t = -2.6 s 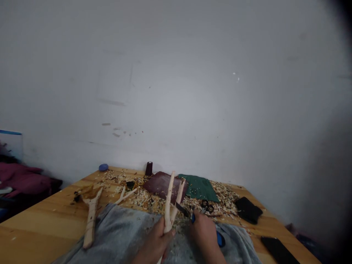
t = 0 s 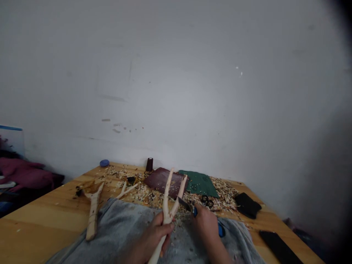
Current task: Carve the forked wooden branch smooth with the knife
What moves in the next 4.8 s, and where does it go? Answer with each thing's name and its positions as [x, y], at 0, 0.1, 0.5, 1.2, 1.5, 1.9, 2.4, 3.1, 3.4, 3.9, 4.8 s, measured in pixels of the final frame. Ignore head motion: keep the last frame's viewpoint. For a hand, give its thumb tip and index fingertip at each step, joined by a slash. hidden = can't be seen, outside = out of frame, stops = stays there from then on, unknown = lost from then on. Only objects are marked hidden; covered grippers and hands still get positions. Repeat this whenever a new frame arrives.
long pale forked wooden branch: [167, 219] [167, 220] [166, 220] [167, 220] [167, 217] [172, 219] [172, 224] [172, 226] [174, 228] [173, 225] [173, 220]
blue-handled knife with dark blade: [196, 211] [198, 211] [191, 215] [195, 212] [189, 217] [188, 218] [189, 217] [190, 218] [201, 209] [189, 221] [201, 210]
left hand: [175, 222]/[174, 221] [176, 222]/[174, 222] [174, 221]/[172, 221] [175, 223]/[174, 221] [172, 217]/[171, 224] [176, 221]/[174, 216] [179, 229]/[179, 221] [180, 230]/[179, 223] [181, 235]/[182, 226] [179, 232]/[178, 223] [173, 221]/[178, 223]
right hand: [195, 214]/[194, 213] [197, 213]/[195, 211] [192, 217]/[191, 214] [196, 214]/[195, 213] [191, 218]/[189, 216] [191, 219]/[188, 215] [189, 217]/[187, 213] [189, 217]/[187, 214] [200, 209]/[199, 206] [187, 221]/[185, 218] [201, 210]/[200, 208]

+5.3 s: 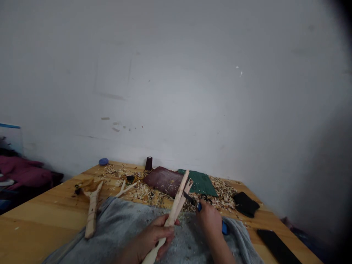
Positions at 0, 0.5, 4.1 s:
blue-handled knife with dark blade: [200, 208] [197, 209] [194, 212]
right hand: [201, 209]/[200, 207] [200, 209]/[197, 208] [199, 217]/[193, 214]

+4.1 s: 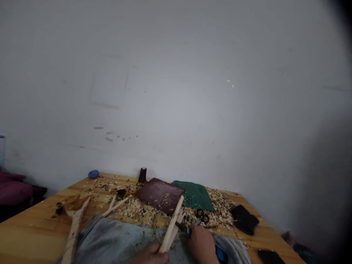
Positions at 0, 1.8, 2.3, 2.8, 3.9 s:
blue-handled knife with dark blade: [190, 232] hidden [177, 226] [173, 231] [176, 230]

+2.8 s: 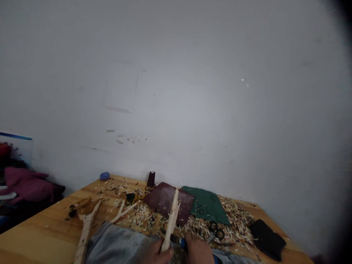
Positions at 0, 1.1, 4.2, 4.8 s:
left hand: [173, 249]/[170, 255] [175, 248]/[170, 255] [174, 250]/[173, 250] [172, 252]/[172, 248]

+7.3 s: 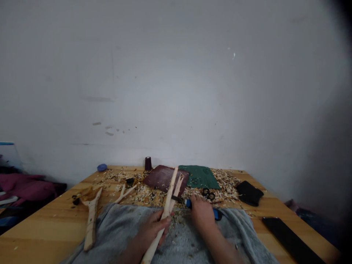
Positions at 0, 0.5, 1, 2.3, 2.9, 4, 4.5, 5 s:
blue-handled knife with dark blade: [189, 204] [192, 203] [191, 203] [188, 206] [192, 205] [199, 192] [197, 193] [195, 197]
right hand: [195, 205]/[192, 203] [199, 204]/[195, 202] [198, 206]/[194, 203] [193, 211]/[190, 209] [198, 207]/[194, 206] [197, 192]/[197, 194] [194, 193]/[194, 195] [192, 196]/[194, 198]

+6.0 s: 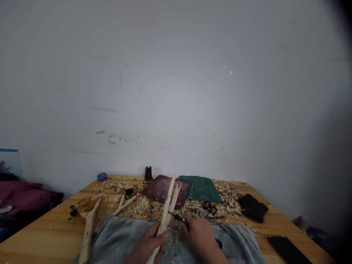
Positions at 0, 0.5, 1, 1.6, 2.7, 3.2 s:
blue-handled knife with dark blade: [185, 222] [197, 211] [187, 220] [182, 230] [178, 232] [194, 214]
left hand: [168, 232]/[170, 229] [168, 239]/[172, 235] [166, 236]/[167, 237] [164, 232]/[166, 232] [164, 235]/[165, 228] [167, 238]/[168, 231]
right hand: [183, 223]/[185, 223] [195, 210]/[197, 212] [186, 222]/[186, 223] [180, 229]/[181, 231] [176, 234]/[177, 234] [191, 213]/[194, 216]

